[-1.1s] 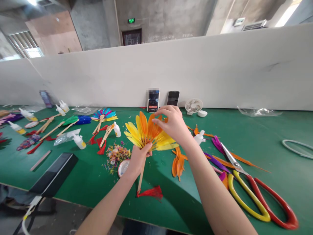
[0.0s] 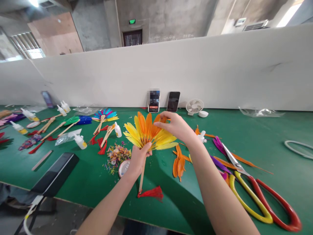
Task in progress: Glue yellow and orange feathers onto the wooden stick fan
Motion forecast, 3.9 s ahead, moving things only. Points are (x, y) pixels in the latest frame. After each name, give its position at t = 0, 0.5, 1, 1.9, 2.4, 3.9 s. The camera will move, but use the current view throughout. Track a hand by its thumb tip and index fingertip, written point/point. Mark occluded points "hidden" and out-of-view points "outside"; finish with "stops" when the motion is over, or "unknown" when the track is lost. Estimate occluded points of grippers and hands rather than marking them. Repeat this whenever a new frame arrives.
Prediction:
yellow and orange feather fan with red tassel: (147, 137) (146, 137) (145, 137) (135, 136) (145, 129) (155, 131)
left hand: (153, 142)/(151, 150) (153, 143)/(151, 143) (150, 143)/(148, 143) (138, 138)/(136, 141) (150, 138)/(152, 139) (159, 145)/(161, 145)
right hand: (155, 123)/(158, 122) (154, 123)/(161, 124) (167, 109)/(168, 105) (139, 157)/(142, 155) (144, 150)/(144, 153) (151, 144)/(154, 127)

